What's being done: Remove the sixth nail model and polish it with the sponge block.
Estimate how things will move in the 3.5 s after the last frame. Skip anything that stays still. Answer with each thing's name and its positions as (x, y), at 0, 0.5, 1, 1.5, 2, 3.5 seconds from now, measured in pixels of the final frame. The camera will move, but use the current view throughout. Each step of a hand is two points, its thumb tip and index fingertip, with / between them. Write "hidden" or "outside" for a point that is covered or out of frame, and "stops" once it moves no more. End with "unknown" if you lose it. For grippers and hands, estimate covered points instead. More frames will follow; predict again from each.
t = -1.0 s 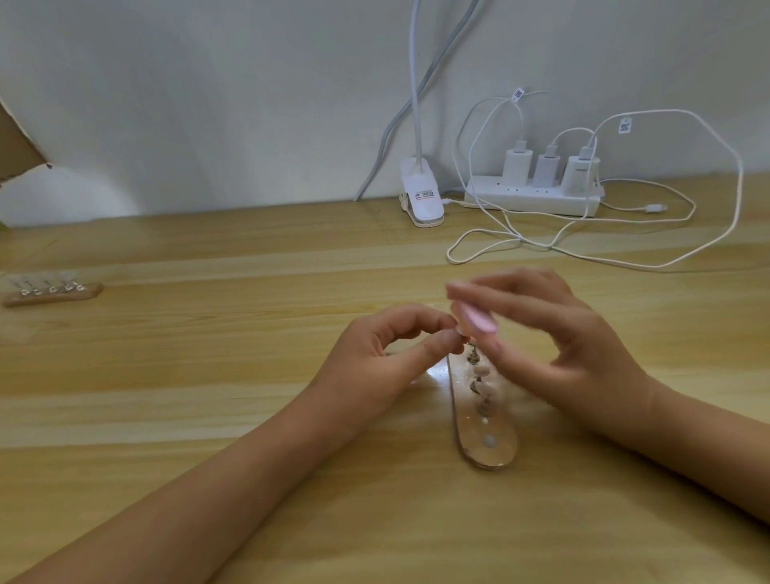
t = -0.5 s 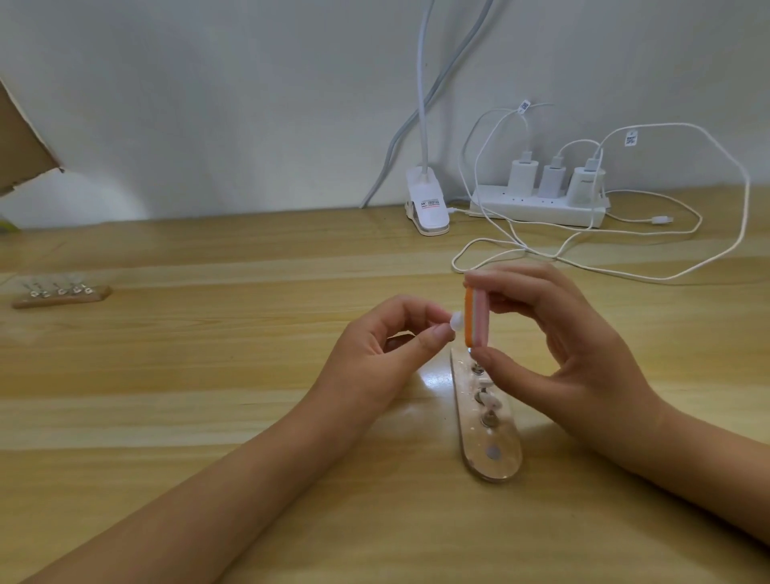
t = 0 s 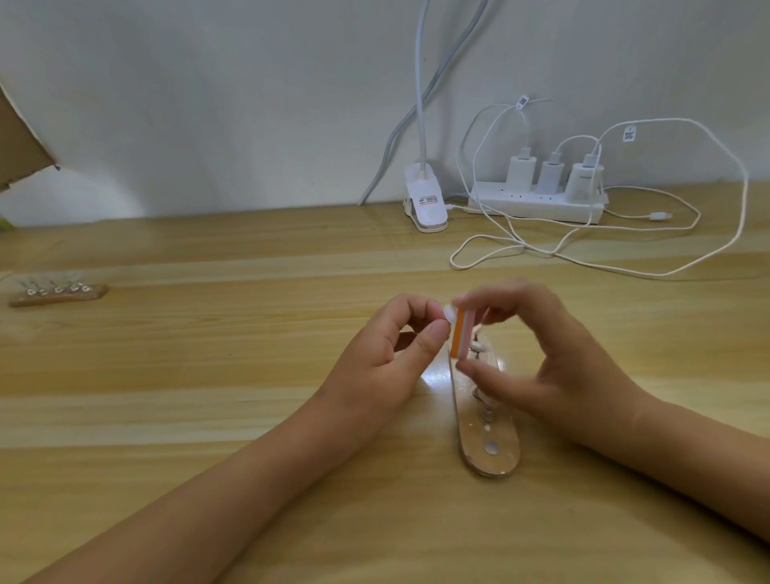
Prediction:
pink and orange sponge block: (462, 332) (470, 318) (484, 321) (483, 344) (487, 330) (515, 289)
small white nail model on a stand: (449, 314) (451, 317) (465, 332) (467, 336) stops
left hand: (450, 325)/(457, 326) (448, 327)/(458, 329) (459, 338)/(468, 340) (465, 343)/(474, 349) (466, 344)/(471, 351) (468, 340)/(472, 343)
right hand: (464, 354)/(464, 289) (470, 349)/(466, 282) (478, 350)/(460, 292) (486, 354)/(451, 308) (492, 357)/(454, 307) (520, 295)/(490, 265)

